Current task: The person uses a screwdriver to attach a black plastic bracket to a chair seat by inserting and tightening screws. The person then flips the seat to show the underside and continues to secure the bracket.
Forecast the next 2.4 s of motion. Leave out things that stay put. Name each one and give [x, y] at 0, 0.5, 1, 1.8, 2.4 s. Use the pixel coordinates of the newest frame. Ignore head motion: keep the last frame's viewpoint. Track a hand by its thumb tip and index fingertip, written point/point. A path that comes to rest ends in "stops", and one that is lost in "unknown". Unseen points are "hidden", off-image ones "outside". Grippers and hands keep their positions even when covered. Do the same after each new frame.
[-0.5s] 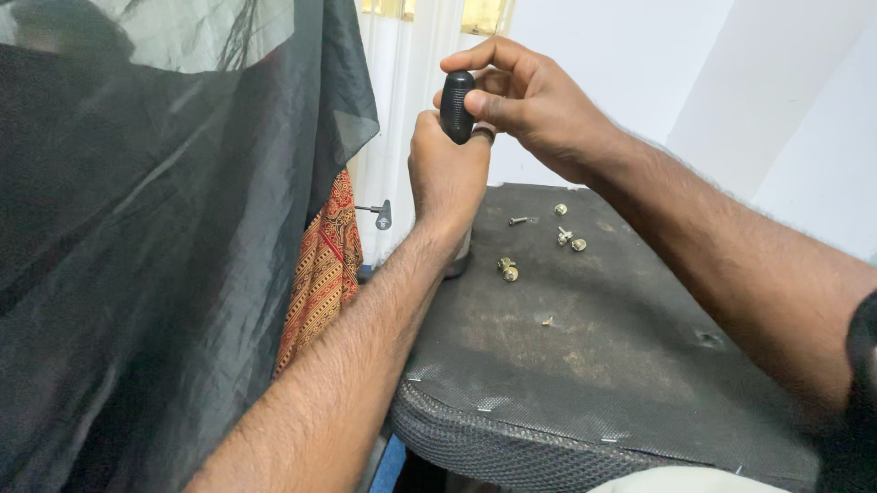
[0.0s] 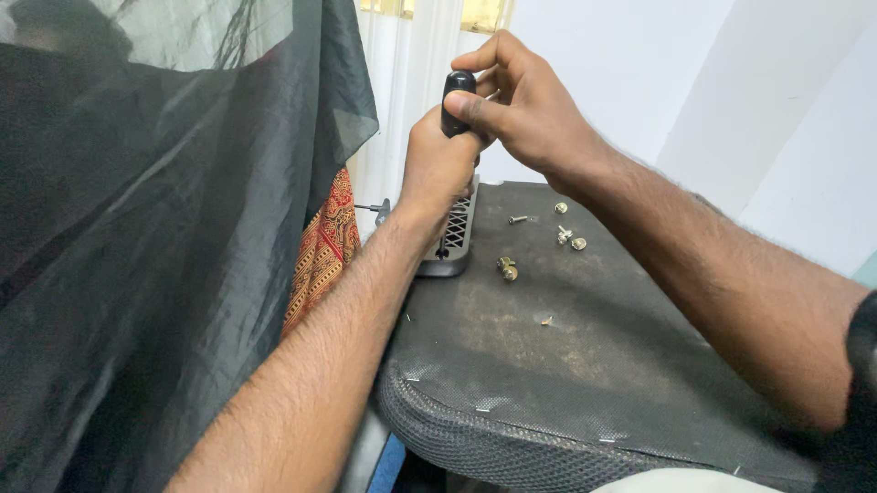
black-handled screwdriver: [458, 120] [465, 119] [459, 120] [580, 170] [683, 302]
left hand: [486, 126]/[487, 126] [488, 130]/[450, 120] [490, 121]/[461, 125] [538, 178]/[516, 155] outside
right hand: [454, 101]/[460, 72] [465, 93]/[469, 63] [462, 109]/[448, 61] [627, 141]/[627, 125] [659, 216]/[662, 214]

